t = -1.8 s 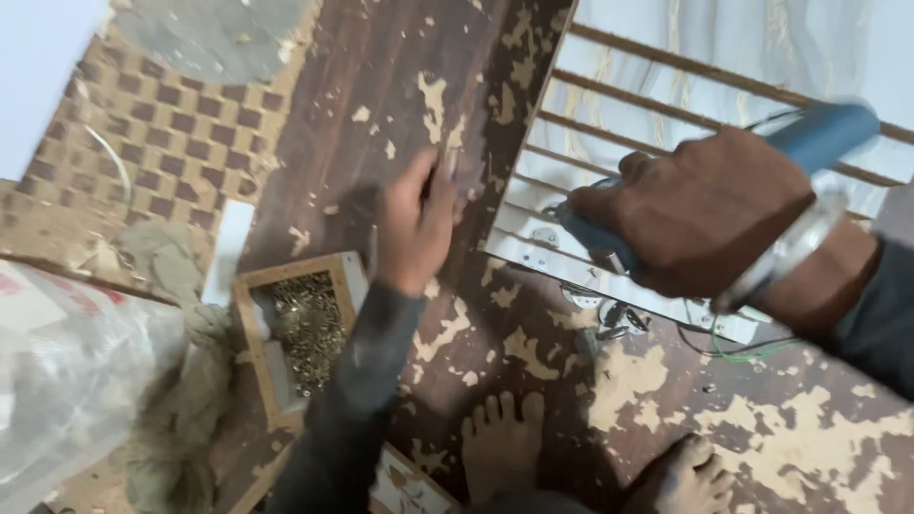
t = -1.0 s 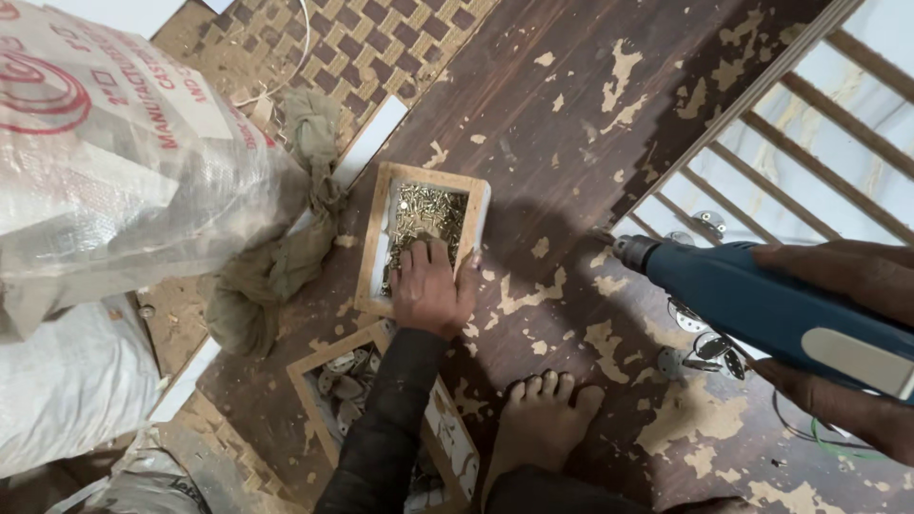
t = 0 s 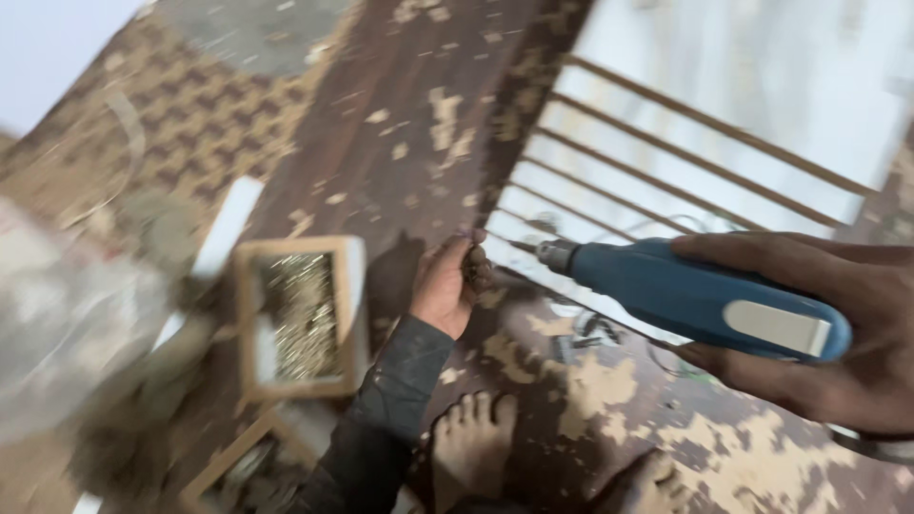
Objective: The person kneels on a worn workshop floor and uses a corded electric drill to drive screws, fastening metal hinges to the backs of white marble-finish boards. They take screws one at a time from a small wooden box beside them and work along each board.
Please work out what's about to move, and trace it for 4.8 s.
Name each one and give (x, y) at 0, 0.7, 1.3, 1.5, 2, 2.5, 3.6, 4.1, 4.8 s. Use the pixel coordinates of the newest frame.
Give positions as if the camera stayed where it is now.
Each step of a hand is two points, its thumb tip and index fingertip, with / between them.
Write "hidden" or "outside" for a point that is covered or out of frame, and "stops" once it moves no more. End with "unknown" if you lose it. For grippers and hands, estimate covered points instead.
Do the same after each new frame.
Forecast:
blue corded electric drill: (693, 297) (786, 359) (781, 356) (778, 361) (801, 377) (865, 384) outside (913, 387) outside
handful of brass screws: (478, 267) (597, 269) (605, 276) (603, 277) hidden hidden hidden hidden hidden
half-round metal hinge: hidden hidden hidden hidden hidden (567, 323) (740, 277) stops
left hand: (464, 227)/(483, 236) (606, 248)/(618, 241) (622, 238)/(627, 253) (616, 239)/(622, 254) (561, 313)/(556, 314) (555, 320)/(560, 314) (725, 281)/(720, 270) (722, 280)/(717, 274) (708, 273)/(725, 268)
right hand: (697, 355)/(689, 247) (779, 401)/(808, 328) (774, 404)/(804, 326) (773, 412)/(802, 324) (791, 421)/(816, 347) (797, 424)/(851, 366) (854, 436)/(896, 381) (875, 420)/(913, 346) (870, 372)/(871, 302)

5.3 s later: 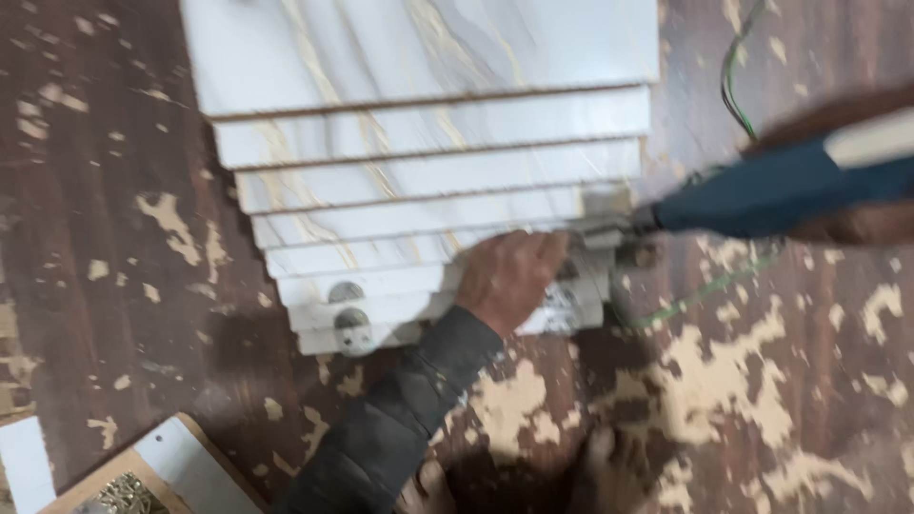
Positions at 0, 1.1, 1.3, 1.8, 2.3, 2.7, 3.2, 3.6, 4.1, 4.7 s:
blue corded electric drill: (778, 186) (661, 274) (662, 278) (779, 291) (756, 318) (752, 330) (756, 338) (758, 291) (716, 265) (724, 264)
left hand: (543, 250)/(549, 243) (552, 250)/(554, 243) (550, 250)/(553, 244) (520, 227)/(542, 219) (524, 226)/(547, 232) (521, 222)/(539, 233) (519, 230)/(534, 238) (556, 232)/(572, 241) stops
right hand: (727, 246)/(688, 158) (705, 293)/(661, 243) (696, 307)/(658, 236) (761, 353)/(777, 239) (767, 374)/(766, 258) (754, 393)/(760, 280) (768, 391)/(760, 283) (742, 343)/(740, 226) (725, 326)/(707, 210) (709, 334)/(692, 208)

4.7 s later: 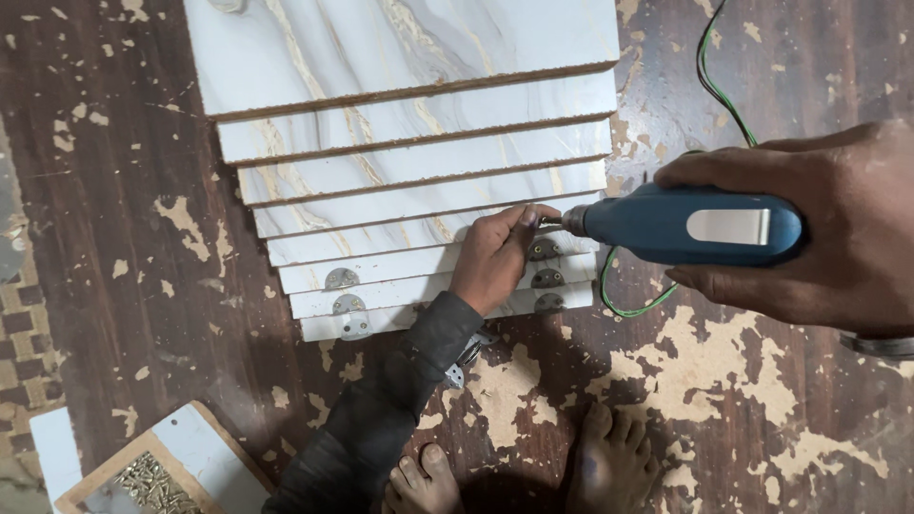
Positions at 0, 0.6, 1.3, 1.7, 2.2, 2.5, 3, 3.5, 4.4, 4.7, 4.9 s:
blue corded electric drill: (685, 224) (618, 230) (614, 254) (634, 246) (554, 323) (541, 338) (538, 350) (558, 333) (454, 257) (438, 255) (436, 254)
handful of brass screws: hidden (470, 257) (457, 272) (439, 287) (416, 306) (403, 310) (400, 325) hidden hidden hidden hidden
left hand: (533, 209)/(559, 218) (455, 225)/(482, 225) (463, 242)/(485, 245) (431, 259)/(449, 256) (398, 264)/(422, 265) (392, 266)/(411, 269) (386, 282)/(400, 283) (470, 372)/(432, 350) (326, 261)/(325, 249) (333, 254)/(330, 253) (335, 254)/(328, 252)
right hand: (676, 292)/(653, 174) (651, 278)/(611, 181) (629, 272)/(591, 210) (651, 286)/(607, 206) (578, 376)/(538, 276) (563, 391)/(528, 300) (559, 401)/(530, 313) (584, 391)/(551, 295) (476, 305)/(436, 210) (452, 305)/(417, 212) (447, 309)/(414, 213)

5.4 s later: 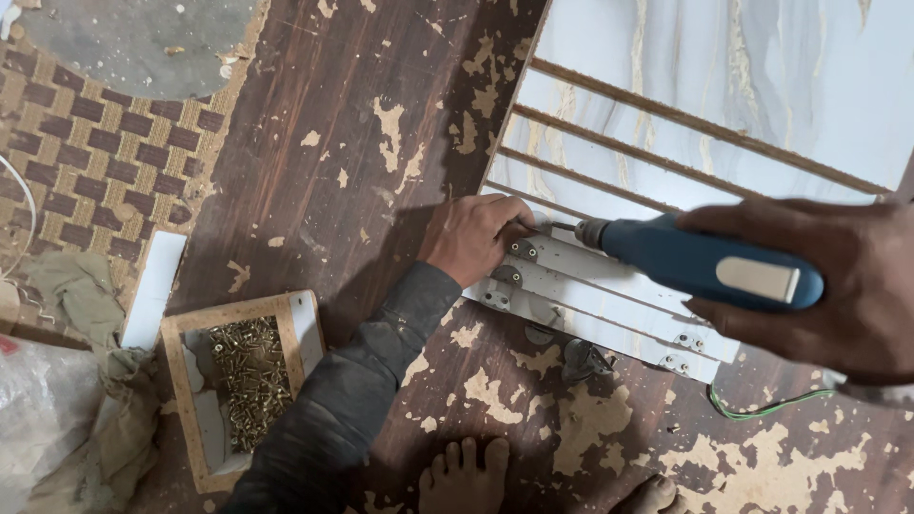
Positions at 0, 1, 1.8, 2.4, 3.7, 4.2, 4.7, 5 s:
blue corded electric drill: (703, 263) (668, 243) (680, 279) (675, 270) (665, 241) (652, 216) (620, 149) (604, 164)
left hand: (515, 223)/(525, 217) (528, 228)/(520, 218) (494, 196)/(518, 205) (494, 197)/(506, 206) (528, 201)/(555, 210) (520, 205)/(547, 207) (513, 210)/(536, 209) (481, 173)/(506, 197)
right hand: (690, 305)/(671, 214) (651, 277)/(605, 210) (672, 345)/(665, 220) (669, 333)/(662, 216) (664, 289)/(646, 198) (656, 254)/(638, 168) (617, 229)/(587, 155) (617, 228)/(589, 172)

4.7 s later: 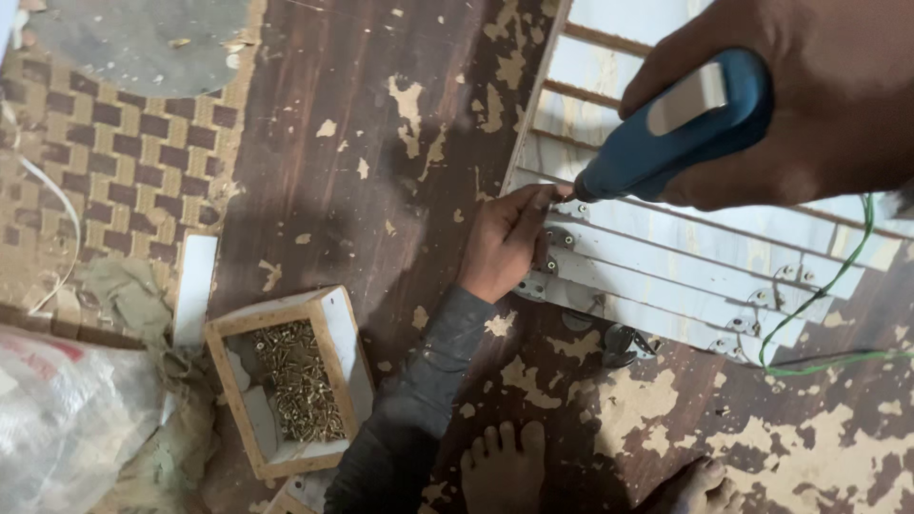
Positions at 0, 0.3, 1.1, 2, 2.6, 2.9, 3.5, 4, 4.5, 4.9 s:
blue corded electric drill: (671, 128) (652, 149) (688, 234) (802, 457) (783, 473) (780, 473) (771, 464) (810, 474) (911, 490) outside
handful of brass screws: hidden hidden hidden (589, 289) (588, 305) (585, 307) (583, 308) (607, 311) hidden hidden
left hand: (546, 197)/(572, 192) (509, 159)/(538, 183) (532, 132)/(551, 163) (598, 247)/(618, 236) (587, 252)/(599, 251) (578, 256)/(595, 255) (576, 262)/(593, 262) (602, 281)/(622, 264) (602, 355)/(595, 326) (623, 355)/(617, 353)
right hand: (667, 223)/(631, 136) (668, 224)/(634, 156) (694, 281)/(672, 203) outside/(834, 415) outside/(813, 433) outside/(817, 440) outside/(802, 432) outside/(852, 453) outside outside

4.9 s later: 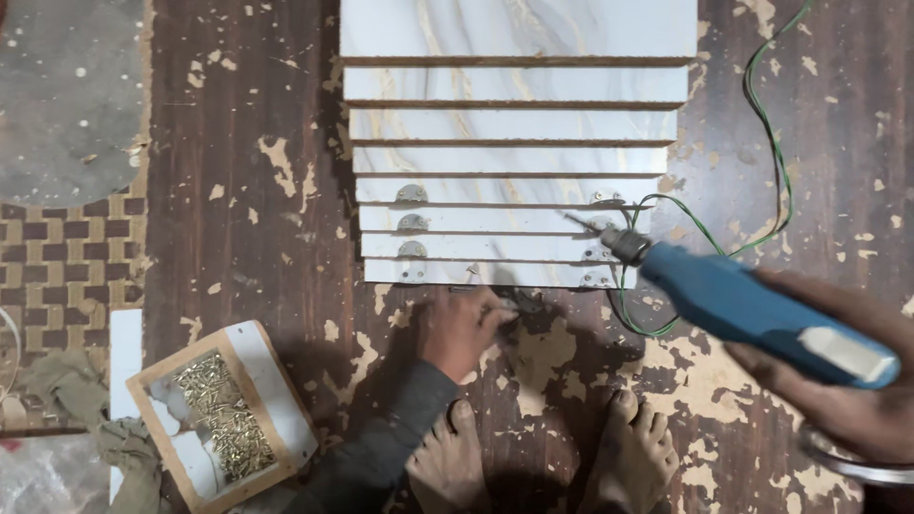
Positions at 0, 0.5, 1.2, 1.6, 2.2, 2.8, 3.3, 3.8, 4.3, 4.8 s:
blue corded electric drill: (757, 310) (851, 227) (829, 205) (825, 205) (818, 164) (731, 121) (725, 134) (763, 123) (742, 137) (787, 139)
handful of brass screws: hidden hidden hidden hidden hidden hidden hidden (531, 173) (545, 189) (564, 181)
half-round metal hinge: (507, 307) (618, 165) (622, 161) (622, 162) (621, 163) (621, 166) (621, 165) (615, 160) (615, 160) hidden
left hand: (507, 311)/(502, 311) (614, 172)/(606, 168) (613, 170)/(601, 170) (612, 172)/(601, 170) (599, 170)/(595, 172) (603, 182)/(600, 171) (600, 174)/(601, 166) (522, 156)/(540, 147) (561, 152)/(573, 152) (569, 132)/(579, 147)
right hand: (745, 350)/(766, 270) (841, 272)/(873, 183) (791, 251)/(811, 172) (786, 250)/(809, 175) (793, 209)/(791, 135) (758, 165)/(729, 82) (744, 162)/(727, 92) (773, 168)/(738, 81) (755, 174)/(735, 99) (779, 191)/(783, 98)

